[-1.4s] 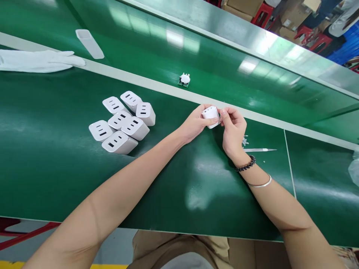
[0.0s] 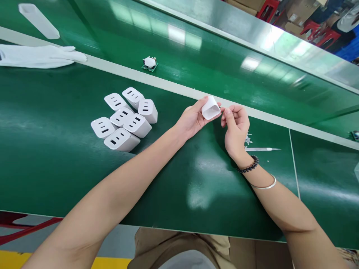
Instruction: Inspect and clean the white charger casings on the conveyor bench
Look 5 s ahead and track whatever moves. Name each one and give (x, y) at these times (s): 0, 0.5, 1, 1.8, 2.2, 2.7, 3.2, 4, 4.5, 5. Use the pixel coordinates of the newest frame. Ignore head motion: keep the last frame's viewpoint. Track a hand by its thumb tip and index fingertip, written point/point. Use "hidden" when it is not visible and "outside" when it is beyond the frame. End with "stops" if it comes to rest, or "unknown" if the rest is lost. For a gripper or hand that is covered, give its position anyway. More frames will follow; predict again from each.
white charger casing: (211, 108) (216, 110) stops
left hand: (207, 96)/(213, 100) (215, 99)/(220, 113) (221, 108)/(214, 101) (216, 99)/(211, 105) (217, 102)/(212, 104) (217, 102)/(212, 104) (217, 105)/(212, 103) (216, 108)/(212, 103) (216, 106)/(214, 100) (214, 107)/(219, 98)

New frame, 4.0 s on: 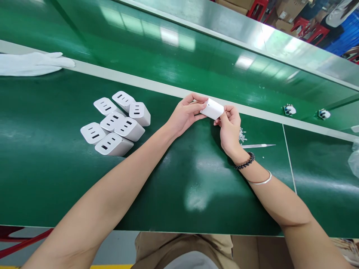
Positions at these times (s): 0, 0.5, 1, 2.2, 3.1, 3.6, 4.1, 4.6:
white charger casing: (213, 109) (212, 109) (210, 109) (206, 110) (194, 100) (198, 103) stops
white charger casing: hidden outside outside outside outside (328, 112) (325, 105) (194, 116)
left hand: (208, 107)/(204, 103) (207, 106)/(206, 100) (206, 106)/(211, 98) (202, 98)/(206, 100) (188, 88)/(199, 93) (193, 91)/(199, 94) (197, 94)/(201, 95) (203, 97)/(201, 101)
right hand: (221, 110)/(222, 112) (220, 111)/(221, 112) (219, 111)/(219, 112) (216, 112)/(215, 113) (201, 123)/(197, 124) (319, 111)/(338, 102) (302, 94)/(306, 101) (203, 113)/(199, 117)

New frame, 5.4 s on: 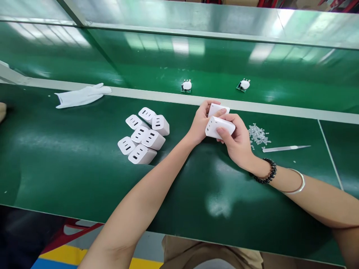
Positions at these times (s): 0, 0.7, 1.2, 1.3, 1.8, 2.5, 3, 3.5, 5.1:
white charger casing: (219, 111) (219, 111) (215, 109) (215, 109) (214, 109) (214, 109) (212, 107) (214, 108) hidden
white charger casing: (220, 129) (220, 130) (241, 103) (239, 105) (234, 111) (234, 111) (242, 101) (283, 88) (230, 83)
white charger casing: (160, 125) (160, 125) (160, 125) (160, 125) (160, 125) (160, 125) (160, 125) (160, 125) (183, 106)
left hand: (228, 110)/(219, 106) (229, 112)/(221, 106) (221, 107)/(216, 94) (223, 109)/(217, 95) (225, 110)/(215, 97) stops
right hand: (218, 129)/(219, 124) (214, 132)/(217, 124) (232, 110)/(238, 101) (233, 106)/(235, 100) (228, 110)/(230, 107) (228, 112)/(231, 108) (239, 99)/(244, 96) (276, 90)/(286, 82) (173, 121)/(183, 109)

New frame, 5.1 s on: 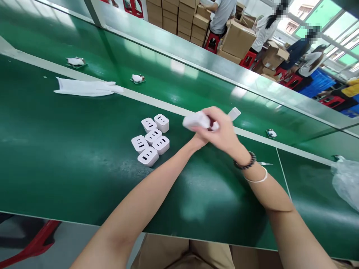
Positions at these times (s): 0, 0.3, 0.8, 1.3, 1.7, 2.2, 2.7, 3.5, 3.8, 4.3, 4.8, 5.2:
white charger casing: hidden (222, 131) (227, 140) (227, 141) (227, 141) (227, 140) (227, 141) (227, 141) (225, 136) (224, 133) (229, 141) (230, 142)
white charger casing: (196, 121) (253, 147) (238, 145) (239, 145) (239, 145) (239, 145) (238, 145) (238, 145) (235, 149) (230, 162) (227, 159) (227, 159)
right hand: (193, 130)/(201, 124) (253, 141)/(253, 143) (240, 142)/(242, 142) (239, 142)/(242, 142) (239, 142)/(241, 142) (239, 142)/(241, 142) (238, 142)/(240, 142) (239, 142)/(240, 142) (233, 149)/(238, 146) (224, 163)/(226, 154) (231, 150)/(235, 137) (231, 148)/(234, 139)

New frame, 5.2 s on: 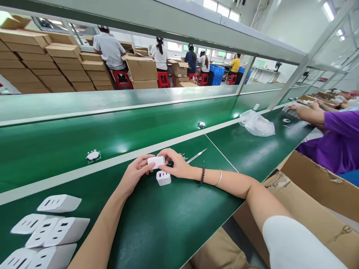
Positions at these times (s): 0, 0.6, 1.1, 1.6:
white charger casing: (156, 162) (202, 126) (207, 126) (206, 126)
right hand: (159, 168)/(158, 158) (200, 126)/(199, 124) (205, 129)/(206, 126) (205, 129)/(206, 125)

